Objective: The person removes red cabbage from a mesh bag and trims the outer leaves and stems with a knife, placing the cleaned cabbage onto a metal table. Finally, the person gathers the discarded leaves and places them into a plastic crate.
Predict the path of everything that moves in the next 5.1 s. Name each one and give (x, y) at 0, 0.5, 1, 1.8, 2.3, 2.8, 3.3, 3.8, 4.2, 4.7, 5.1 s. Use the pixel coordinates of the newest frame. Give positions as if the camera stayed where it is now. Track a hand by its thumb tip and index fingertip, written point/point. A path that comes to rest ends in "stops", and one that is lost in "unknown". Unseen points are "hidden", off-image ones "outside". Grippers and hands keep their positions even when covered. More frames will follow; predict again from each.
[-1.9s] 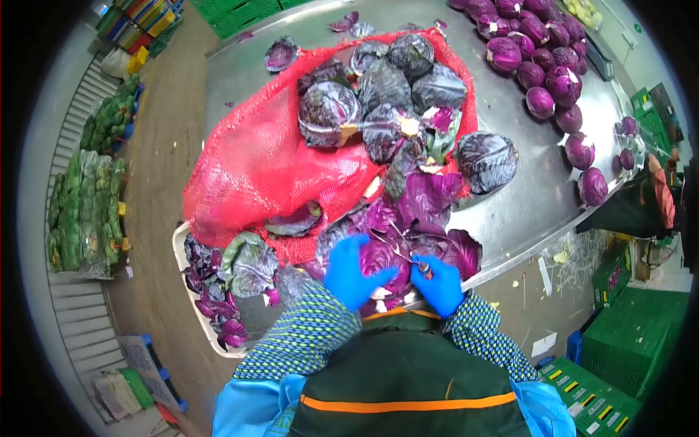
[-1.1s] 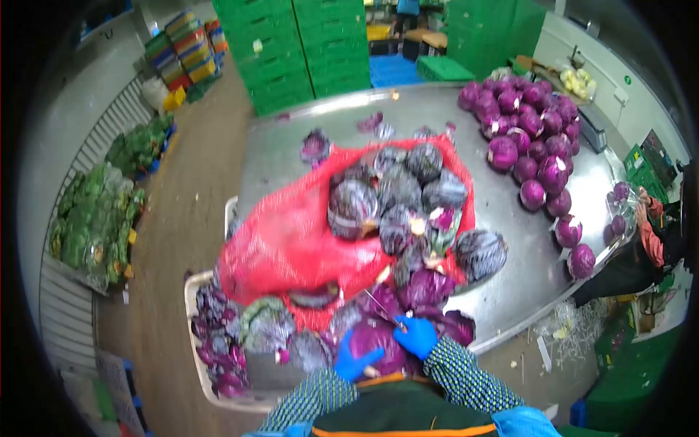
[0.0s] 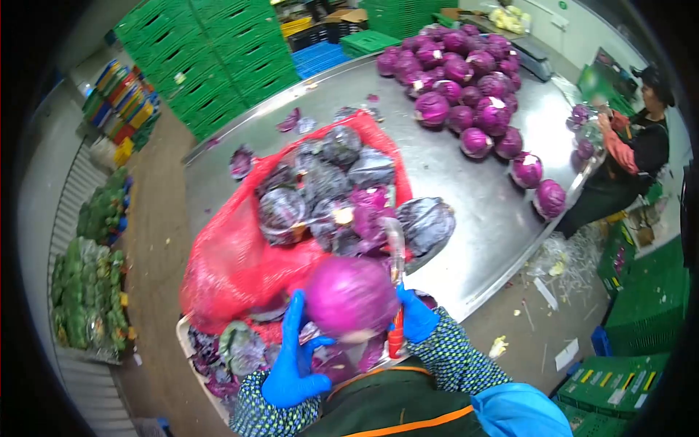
curved knife with red handle: (396, 286) (544, 189) (462, 211) (346, 312) (365, 291) (352, 295) (326, 264) (364, 327) (377, 291) (343, 218) (404, 302)
red cabbage: (349, 297) (532, 135) (533, 96) (533, 96) hidden hidden hidden hidden hidden hidden hidden
red cabbage: (424, 227) (430, 224) (411, 219) (327, 309) (323, 318) (335, 315) (342, 324) (341, 331) (348, 333) (348, 333) (355, 321)
left hand: (332, 374)/(290, 293) (441, 228)/(411, 191) (417, 231)/(383, 189) (344, 326)/(298, 297) (304, 325)/(288, 298) (343, 331)/(302, 299) (346, 353)/(317, 315) (350, 348)/(312, 309) (362, 352)/(321, 317) (344, 370)/(342, 340) (364, 356)/(340, 311)
right hand: (393, 285)/(373, 277) (552, 170)/(545, 163) (451, 217)/(442, 210) (354, 322)/(352, 301) (355, 307)/(361, 290) (354, 309)/(347, 283) (335, 278)/(330, 261) (374, 340)/(365, 321) (380, 301)/(376, 283) (343, 241)/(347, 233) (396, 321)/(397, 306)

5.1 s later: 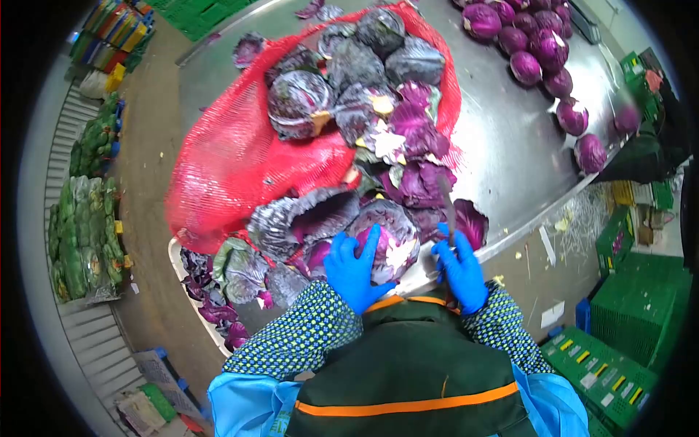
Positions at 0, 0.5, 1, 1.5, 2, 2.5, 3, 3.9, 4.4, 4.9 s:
curved knife with red handle: (450, 224) (417, 230) (424, 144) (405, 212) (404, 239) (455, 193) (357, 145) (475, 206) (498, 211) (568, 162)
red cabbage: (382, 240) (386, 236) (377, 253) (370, 249) (374, 262) (348, 281) (302, 270) (472, 290) (427, 222) (581, 111)
left hand: (391, 286)/(372, 227) (410, 263)/(373, 211) (377, 285)/(361, 233) (333, 195)/(333, 193) (379, 255)/(338, 238) (359, 324)/(275, 250) (245, 274)/(265, 222) (410, 323)/(375, 222) (326, 231)/(350, 193) (356, 128)/(351, 84)
right hand: (440, 246)/(438, 227) (423, 248)/(419, 220) (408, 167)/(408, 162) (405, 248)/(406, 237) (400, 275)/(408, 248) (436, 200)/(433, 194) (341, 228)/(330, 204) (465, 272)/(446, 227) (494, 240)/(489, 234) (588, 144)/(576, 133)

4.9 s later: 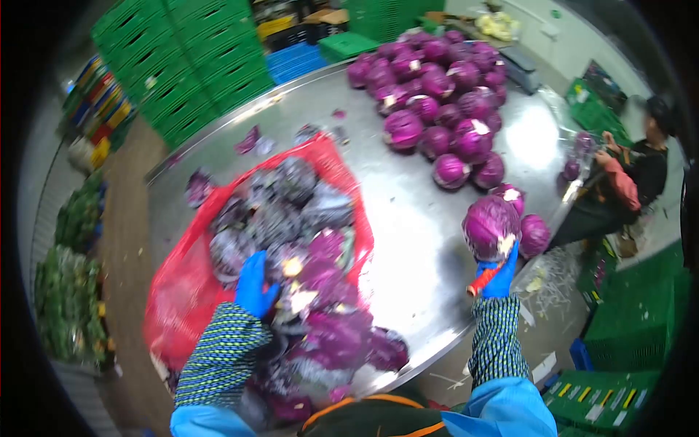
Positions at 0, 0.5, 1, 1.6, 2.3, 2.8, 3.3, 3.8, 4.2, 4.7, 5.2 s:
curved knife with red handle: (494, 269) (441, 227) (319, 339) (315, 344) (334, 373) (333, 371) (387, 347) (329, 370) (349, 341) (328, 378) (327, 378)
red cabbage: (491, 227) (509, 152) stops
red cabbage: (286, 268) (287, 267) (282, 355) (286, 351) (310, 370) (320, 382) (302, 386) (321, 369) (324, 367) (276, 410) (318, 377)
left hand: (275, 286)/(264, 251) (286, 276)/(272, 249) (300, 377)/(262, 341) (302, 370)/(261, 339) (304, 398)/(292, 374) (322, 407)/(312, 371) (286, 413)/(278, 363) (339, 390)/(298, 357) (330, 387)/(300, 352) (237, 427)/(238, 362) (332, 393)/(292, 363)
right hand: (514, 244)/(503, 233) (435, 214)/(425, 210) (326, 368)/(319, 338) (321, 366)/(328, 357) (324, 389)/(330, 364) (339, 392)/(336, 376) (362, 363)/(377, 332) (351, 391)/(336, 373) (343, 359)/(349, 342) (312, 380)/(315, 361) (343, 393)/(333, 373)

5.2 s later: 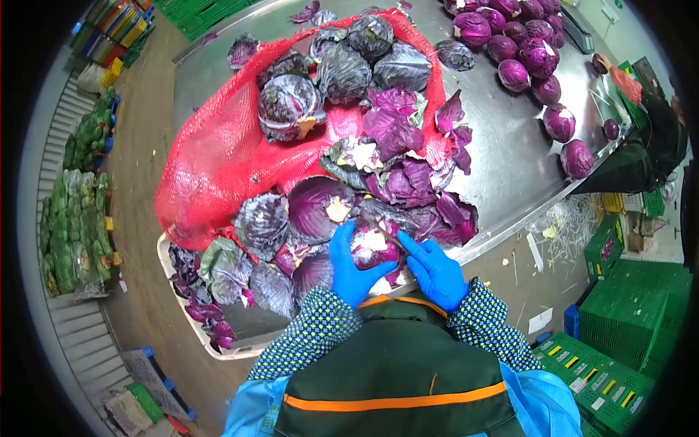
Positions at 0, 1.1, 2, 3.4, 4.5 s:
curved knife with red handle: (395, 240) (404, 191) (368, 243) (381, 174) (373, 253)
red cabbage: (370, 249) (329, 232) (310, 228) (309, 223) (360, 260)
left hand: (391, 266)/(348, 225) (359, 268)/(310, 241) (264, 244)/(304, 217) (249, 239)/(301, 196) (378, 280)/(339, 239)
right hand: (412, 261)/(405, 233) (381, 238)/(384, 200) (367, 277)/(352, 263) (354, 246)/(350, 179) (399, 278)/(385, 253)

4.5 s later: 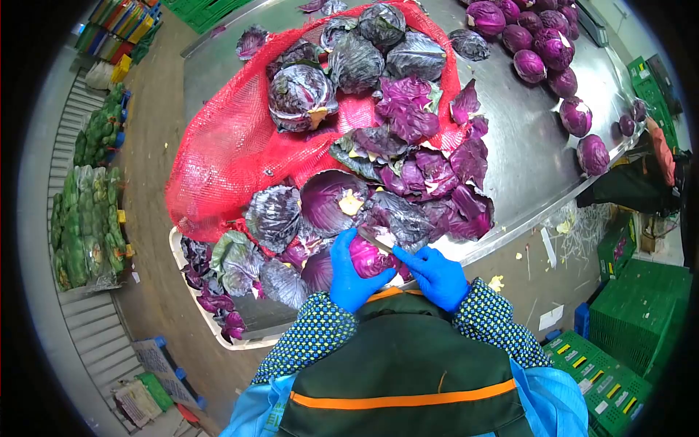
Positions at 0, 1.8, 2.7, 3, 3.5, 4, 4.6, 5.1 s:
curved knife with red handle: (386, 247) (473, 177) (472, 189) (548, 184) (449, 78) (395, 115) (413, 194) (405, 211)
red cabbage: (372, 253) (292, 246) (356, 212) (549, 141) hidden hidden hidden hidden
red cabbage: (303, 97) (303, 97) (303, 97) (303, 97) (307, 110) (348, 149) (365, 210) (363, 211)
left hand: (390, 274)/(351, 232) (301, 263)/(343, 231) (329, 226)/(348, 175) (369, 153)/(338, 118) (287, 84)/(283, 103) (306, 210)/(253, 118) (378, 237)/(338, 179) (369, 236)/(331, 180)
right hand: (411, 273)/(398, 247) (466, 188)/(461, 183) (469, 193)/(439, 160) (569, 151)/(557, 137) (430, 49)/(415, 51) (375, 112)/(358, 131) (423, 240)/(425, 203) (412, 232)/(415, 224)

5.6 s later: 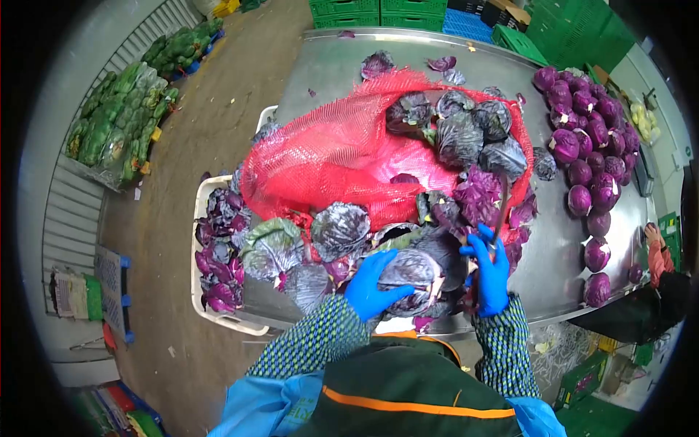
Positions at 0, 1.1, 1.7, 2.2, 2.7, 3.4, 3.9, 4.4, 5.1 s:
curved knife with red handle: (497, 229) hidden hidden (500, 260) (482, 249) (473, 271) (471, 280) (467, 286) (459, 219)
red cabbage: (410, 282) hidden (402, 297) (447, 281) (433, 276) (425, 274) (422, 269) (418, 266) (416, 257)
left hand: (406, 293)/(391, 251) (403, 292)/(385, 248) (395, 318)/(402, 273) (441, 313)/(450, 252) (426, 304)/(425, 240) (412, 295)/(436, 248) (421, 294)/(395, 247) (432, 303)/(406, 258) (415, 289)/(398, 233)
right hand: (473, 248)/(476, 236) (408, 285)/(422, 267) (420, 292)/(425, 278) (489, 279)/(495, 265) (472, 265)/(475, 262) (457, 283)/(456, 280) (456, 296)/(455, 296) (457, 307)/(462, 294) (449, 230)/(459, 214)

